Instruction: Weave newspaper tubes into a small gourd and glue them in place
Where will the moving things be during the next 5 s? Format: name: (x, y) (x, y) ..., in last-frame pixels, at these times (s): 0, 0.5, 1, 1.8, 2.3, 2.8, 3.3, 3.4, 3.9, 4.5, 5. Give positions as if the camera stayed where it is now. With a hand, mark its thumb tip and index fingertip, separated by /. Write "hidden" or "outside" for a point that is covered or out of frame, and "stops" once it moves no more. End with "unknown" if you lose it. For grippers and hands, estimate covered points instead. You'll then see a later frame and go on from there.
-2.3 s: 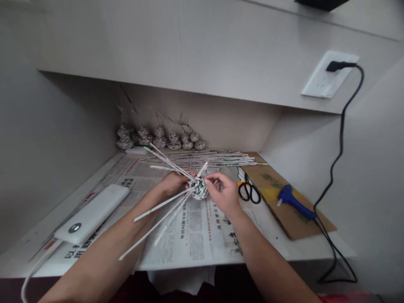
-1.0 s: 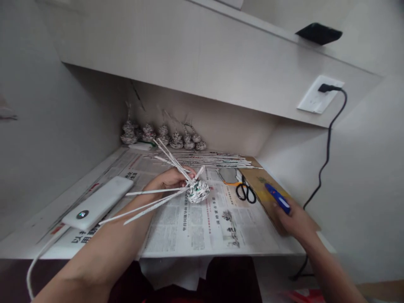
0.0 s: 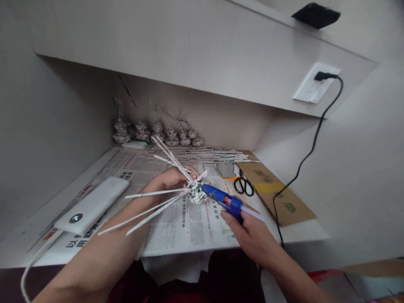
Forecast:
partly woven newspaper gourd with spokes: (198, 193) (198, 192) (198, 193) (195, 183) (196, 196) (196, 203) stops
blue hot glue gun: (226, 202) (221, 203) (220, 202) (254, 180) (268, 189) (263, 186) stops
left hand: (197, 178)/(198, 179) (197, 178)/(198, 180) (198, 179)/(198, 181) (192, 170)/(191, 172) (196, 182)/(197, 182) (199, 189)/(200, 190) stops
right hand: (224, 214)/(223, 211) (224, 215)/(219, 208) (223, 213)/(222, 214) (251, 187)/(248, 187) (272, 192)/(277, 185) (203, 161)/(201, 161) (190, 160)/(189, 161) (191, 161)/(189, 161) (191, 157)/(188, 157) stops

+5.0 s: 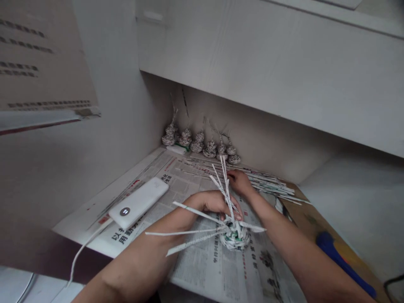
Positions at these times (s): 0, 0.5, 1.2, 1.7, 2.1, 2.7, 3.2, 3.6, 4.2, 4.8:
partly woven newspaper gourd with spokes: (235, 236) (234, 234) (233, 216) (233, 205) (231, 200) (231, 200) (232, 200) (231, 200) (231, 202) (235, 204)
long rolled newspaper tube: hidden hidden (354, 91) outside (366, 302) (362, 299) (363, 300) (365, 301) (371, 290) (344, 293)
left hand: (243, 224)/(243, 222) (242, 221)/(242, 221) (237, 202)/(235, 202) (235, 193)/(232, 192) (231, 189)/(228, 187) (233, 188)/(229, 188) (233, 189)/(229, 188) (232, 188)/(229, 188) (231, 190)/(229, 190) (237, 194)/(235, 192)
right hand: (227, 175)/(224, 174) (225, 175)/(223, 174) (345, 145)/(336, 123) (318, 264)/(296, 246) (326, 269)/(304, 250) (329, 271)/(306, 250) (330, 271)/(306, 250) (329, 273)/(305, 252) (328, 262)/(306, 247) (293, 246)/(280, 236)

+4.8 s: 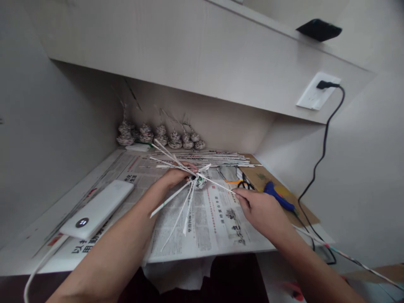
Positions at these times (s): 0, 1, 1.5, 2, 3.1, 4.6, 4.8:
partly woven newspaper gourd with spokes: (199, 181) (201, 184) (199, 180) (197, 179) (187, 175) hidden (191, 179)
long rolled newspaper tube: (268, 212) (264, 215) (262, 214) (261, 209) (248, 197) hidden (245, 173)
left hand: (198, 172)/(198, 171) (200, 175)/(199, 175) (200, 172)/(198, 171) (196, 170)/(195, 171) (188, 168)/(188, 167) unknown
right hand: (240, 196)/(233, 193) (224, 189)/(221, 193) (217, 184)/(215, 189) (213, 180)/(210, 184) (190, 169)/(189, 170) (205, 168)/(202, 172) (201, 175)/(197, 170)

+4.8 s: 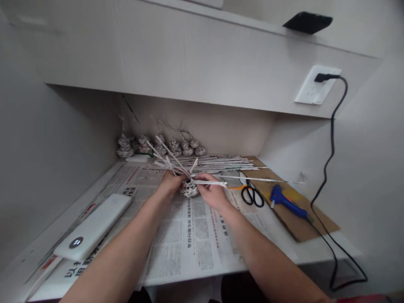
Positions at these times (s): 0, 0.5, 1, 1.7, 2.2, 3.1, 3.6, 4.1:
left hand: (190, 174)/(187, 173) (190, 179)/(190, 178) (198, 181)/(195, 179) (199, 180)/(195, 179) (200, 181)/(197, 180) (199, 185)/(198, 179) (197, 178)/(195, 178) (189, 190)/(194, 180)
right hand: (199, 183)/(195, 178) (198, 188)/(195, 186) (199, 184)/(198, 183) (200, 181)/(201, 184) (202, 178)/(203, 182) (199, 180)/(203, 180) (199, 185)/(197, 184) (200, 185)/(197, 185)

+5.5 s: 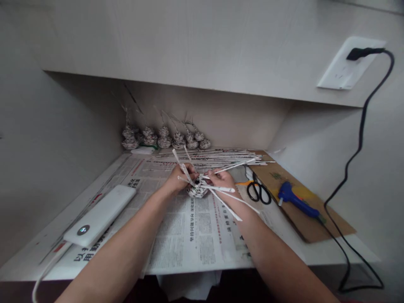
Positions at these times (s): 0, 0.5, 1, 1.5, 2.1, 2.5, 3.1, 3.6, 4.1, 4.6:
long rolled newspaper tube: (243, 163) (246, 146) (255, 141) (235, 139) (233, 138) (233, 139) (241, 153) (239, 164) (241, 165) (244, 168)
right hand: (207, 170)/(207, 175) (207, 173)/(207, 177) (205, 172)/(207, 177) (211, 168)/(209, 173) (208, 172)/(207, 173) (207, 177)/(203, 176) (205, 176)/(204, 177) (203, 178)/(204, 180) (203, 178)/(202, 180) (202, 181)/(197, 174)

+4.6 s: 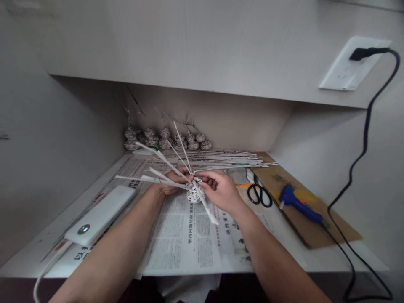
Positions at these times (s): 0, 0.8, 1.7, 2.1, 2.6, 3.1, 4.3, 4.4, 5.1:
blue hot glue gun: (298, 205) (298, 205) (293, 202) (292, 201) (304, 203) (229, 205) (217, 211) stops
long rolled newspaper tube: (243, 169) (246, 177) (243, 178) (242, 178) (236, 179) (242, 184) stops
left hand: (195, 178)/(195, 175) (192, 180)/(194, 179) (185, 180)/(187, 178) (185, 180)/(188, 178) (188, 183)/(190, 180) (192, 186)/(194, 184) stops
right hand: (201, 182)/(196, 175) (197, 185)/(194, 186) unknown

